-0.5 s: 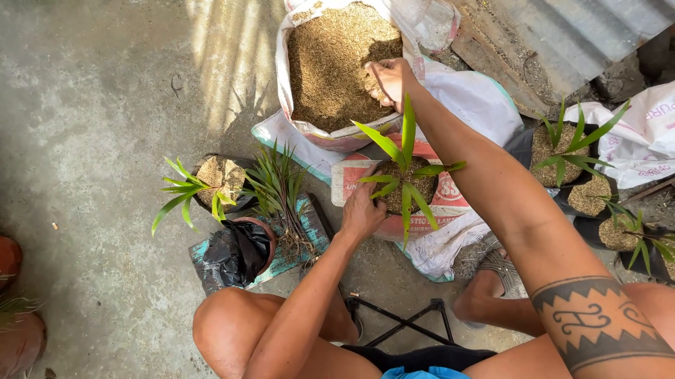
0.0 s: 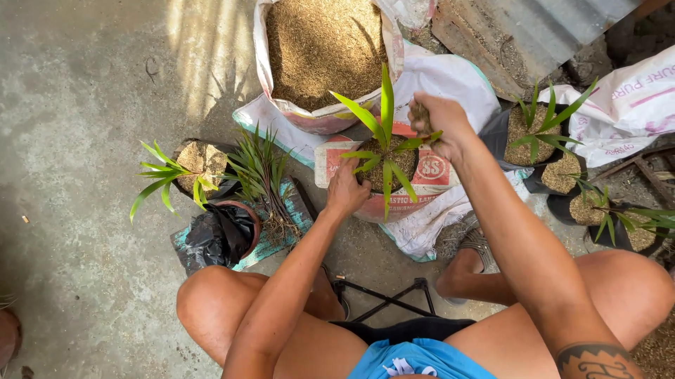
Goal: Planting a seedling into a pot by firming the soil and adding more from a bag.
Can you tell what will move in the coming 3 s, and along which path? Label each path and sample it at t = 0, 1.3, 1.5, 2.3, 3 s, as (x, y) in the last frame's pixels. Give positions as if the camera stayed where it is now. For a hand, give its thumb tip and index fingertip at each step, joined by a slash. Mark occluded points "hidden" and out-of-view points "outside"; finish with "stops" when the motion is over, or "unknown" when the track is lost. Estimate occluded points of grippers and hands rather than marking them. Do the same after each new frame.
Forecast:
right hand: (415, 96)/(409, 108) (384, 181)/(378, 168) (371, 181)/(362, 169) (398, 151)/(393, 140) (393, 137)/(380, 134)

